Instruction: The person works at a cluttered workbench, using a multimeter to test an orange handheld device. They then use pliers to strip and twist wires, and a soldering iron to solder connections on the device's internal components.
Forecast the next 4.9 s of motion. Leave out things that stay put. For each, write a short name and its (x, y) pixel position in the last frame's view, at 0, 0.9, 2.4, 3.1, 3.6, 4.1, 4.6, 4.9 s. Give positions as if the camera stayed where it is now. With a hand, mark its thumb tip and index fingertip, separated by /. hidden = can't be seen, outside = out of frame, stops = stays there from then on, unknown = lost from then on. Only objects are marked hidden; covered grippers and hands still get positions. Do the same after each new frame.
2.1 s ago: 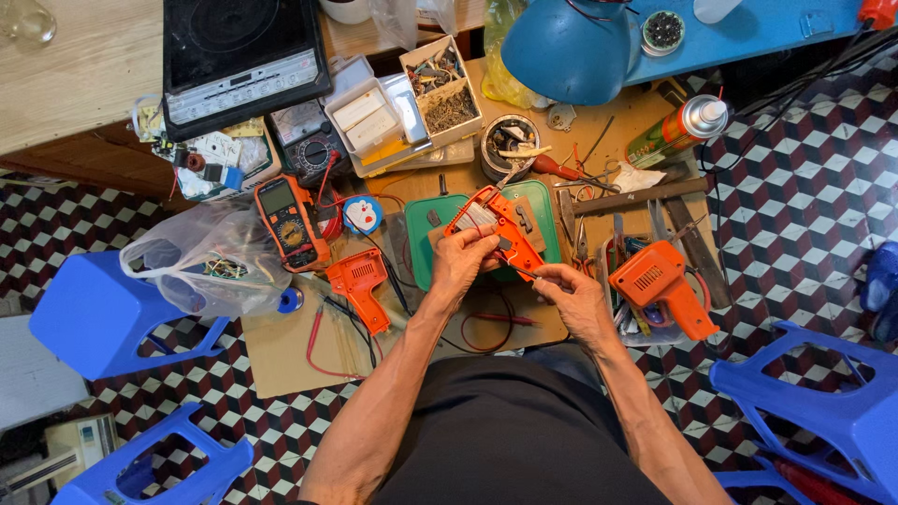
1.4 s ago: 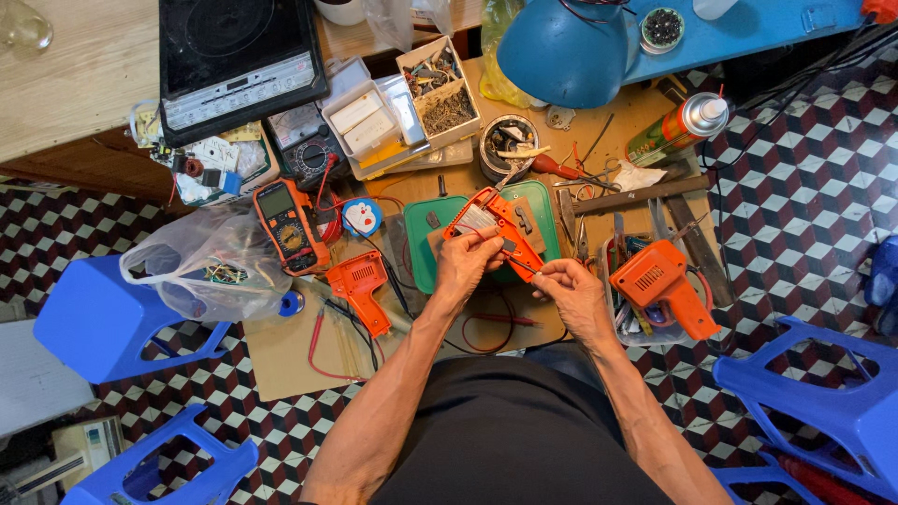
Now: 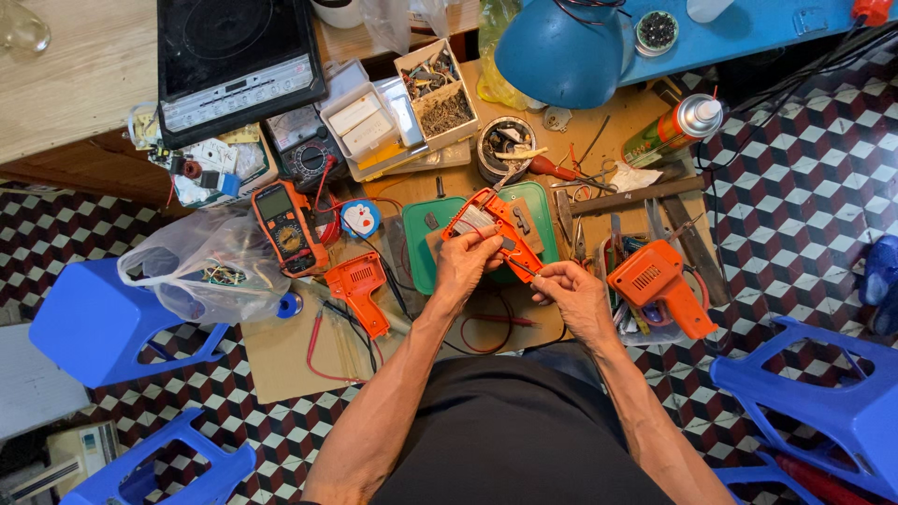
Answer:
left hand: (497, 238)/(498, 230) (497, 238)/(496, 228) (505, 234)/(503, 223) (504, 233)/(487, 208) (532, 276)/(539, 274) (537, 274)/(542, 285) (538, 275)/(545, 278) (538, 276)/(545, 278)

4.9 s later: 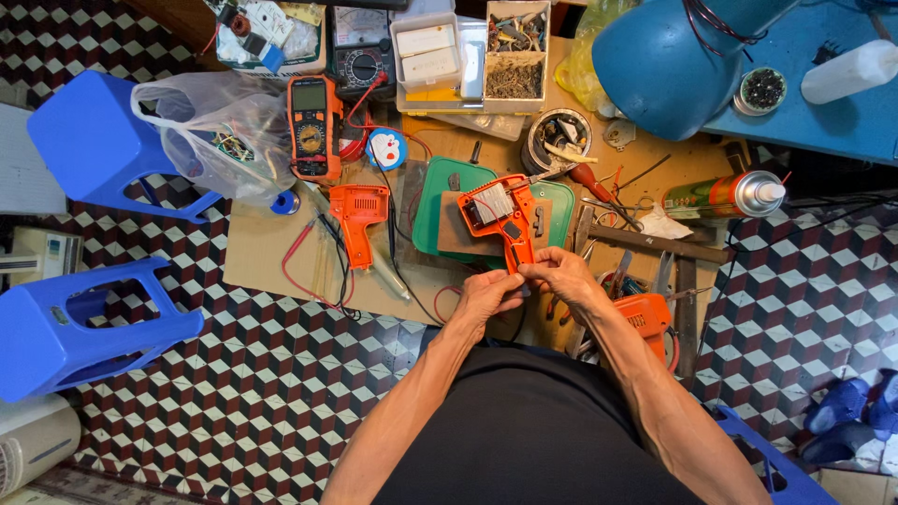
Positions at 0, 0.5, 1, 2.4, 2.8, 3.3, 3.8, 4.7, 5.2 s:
left hand: (518, 276)/(524, 281) (518, 276)/(524, 281) (514, 274)/(514, 268) (517, 246)/(526, 255) (519, 247)/(527, 254) (519, 246)/(527, 253) (520, 246)/(524, 261) (517, 246)/(522, 258) (515, 247)/(518, 251)
right hand: (526, 268)/(531, 265) (523, 264)/(535, 265) (523, 261)/(532, 260) (516, 226)/(521, 221) (523, 223)/(527, 220) (525, 226)/(531, 233) (517, 224)/(525, 229) (519, 231)/(524, 225) (517, 228)/(535, 216)

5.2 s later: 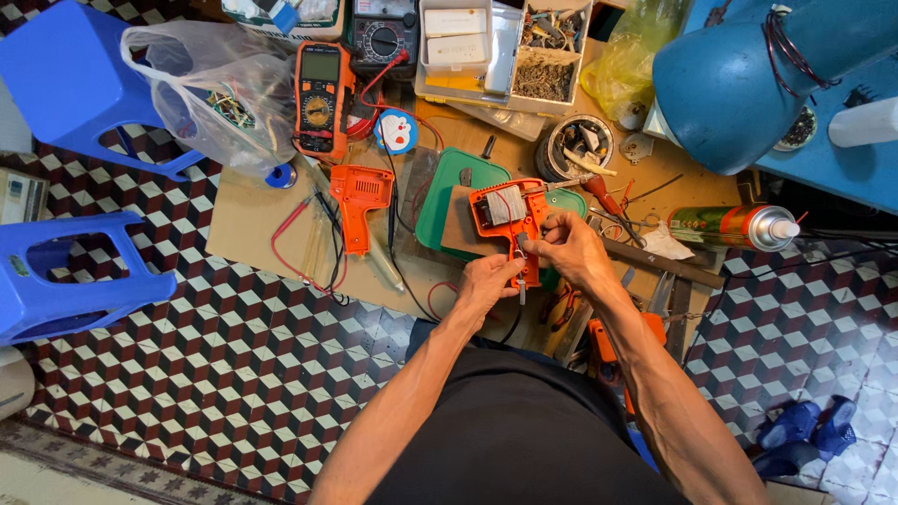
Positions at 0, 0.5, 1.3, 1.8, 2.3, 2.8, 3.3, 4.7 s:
open orange soldering gun: (511, 216) (510, 217) (507, 221) (508, 221) (507, 219) (508, 216) (507, 215) (583, 242)
left hand: (520, 259)/(520, 262) (518, 257)/(515, 256) (515, 257)/(513, 258) (515, 256)/(510, 257) (510, 260)/(508, 254) (511, 257)/(510, 251) (507, 259)/(504, 253) (605, 296)/(624, 335)
right hand: (527, 242)/(545, 231) (528, 243)/(532, 255) (525, 249)/(532, 259) (525, 248)/(531, 259) (524, 246)/(531, 255) (525, 244)/(531, 255) (524, 243)/(531, 253) (590, 388)/(619, 346)

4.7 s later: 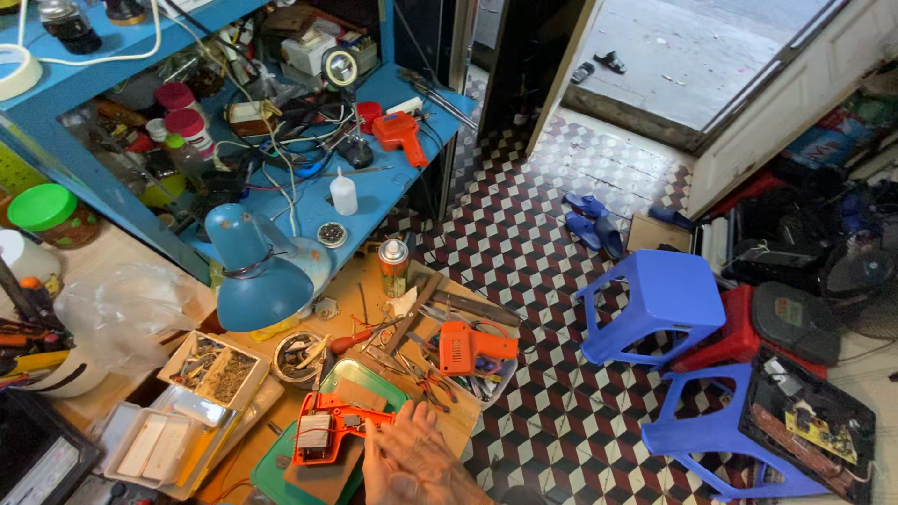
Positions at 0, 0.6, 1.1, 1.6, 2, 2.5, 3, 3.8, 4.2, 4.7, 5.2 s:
open orange soldering gun: (337, 425) (337, 425) (337, 425) (343, 444) (342, 446) (347, 447) (344, 447) (350, 446) (344, 445) stops
left hand: (369, 420)/(413, 404) outside outside (302, 497)/(290, 478) (307, 472)/(308, 467) (326, 504)/(332, 498) (332, 499)/(331, 495) (328, 488)/(333, 491) (323, 495)/(325, 493) (329, 490)/(332, 483) (328, 492)/(332, 483)
right hand: (399, 469)/(384, 431) outside outside outside (354, 467)/(361, 459) (350, 458)/(363, 446) (338, 470)/(363, 445) (351, 469)/(372, 445) (345, 468)/(363, 446) stops

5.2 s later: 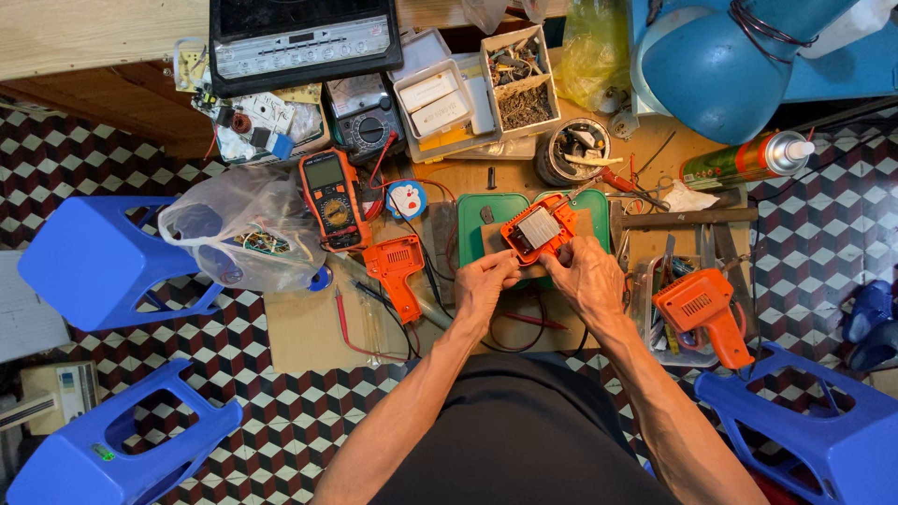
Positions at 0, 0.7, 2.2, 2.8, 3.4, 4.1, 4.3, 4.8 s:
clear plastic bag of wire scraps: (247, 231) (247, 231) (247, 231) (227, 242) (239, 235) stops
thin green wire: hidden hidden hidden hidden (330, 308) (346, 299) (350, 293) (354, 289)
left hand: (512, 259)/(513, 252) (515, 261)/(516, 253) (373, 285)/(376, 287) (308, 256)/(314, 264) (294, 309)/(312, 301) (302, 307)/(318, 302) (304, 305)/(319, 299) (307, 298)/(319, 292)
right hand: (544, 260)/(568, 264) (536, 278)/(535, 262) (539, 296)/(533, 307) (393, 335)/(401, 327) (356, 331)/(358, 310) (380, 282)/(378, 283) (395, 278)/(391, 277) (404, 279)/(404, 275)

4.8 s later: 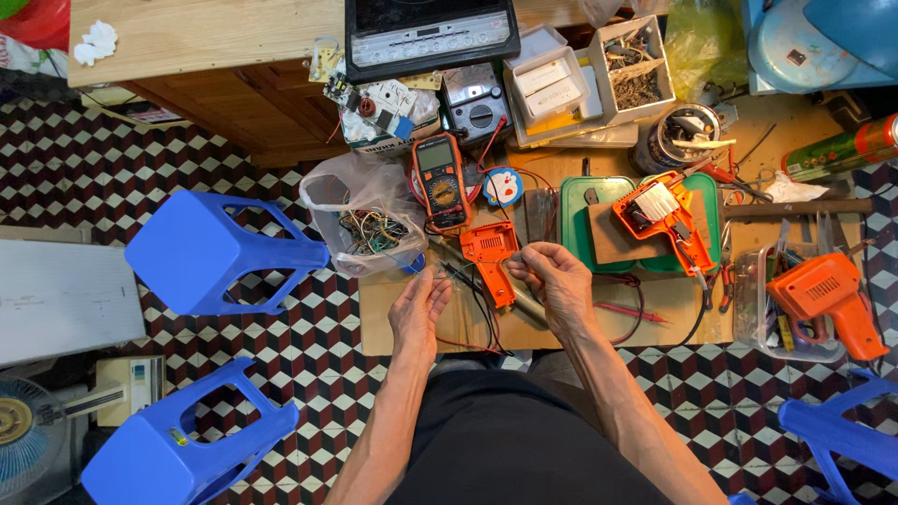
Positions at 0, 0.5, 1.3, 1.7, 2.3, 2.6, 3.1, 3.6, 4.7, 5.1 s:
open orange soldering gun: (662, 215) (662, 215) (662, 215) (662, 215) (662, 215) (662, 215) (662, 215) (662, 215) (650, 223) (647, 225)
left hand: (427, 274)/(433, 272) (420, 265)/(424, 261) (407, 245)/(410, 245) (393, 248)/(394, 246) (397, 241)/(403, 236) (400, 248)/(408, 249) (407, 250)/(412, 248) (421, 238)/(428, 236) (647, 238)/(648, 227) (653, 249)/(653, 242)
right hand: (531, 250)/(527, 248) (540, 251)/(536, 254) (548, 266)/(544, 275) (553, 264)/(546, 273) (553, 265)/(544, 274) (557, 269)/(547, 277) (560, 264)/(553, 272) (559, 263)/(551, 273) (706, 230)/(702, 232) (686, 227)/(683, 227)

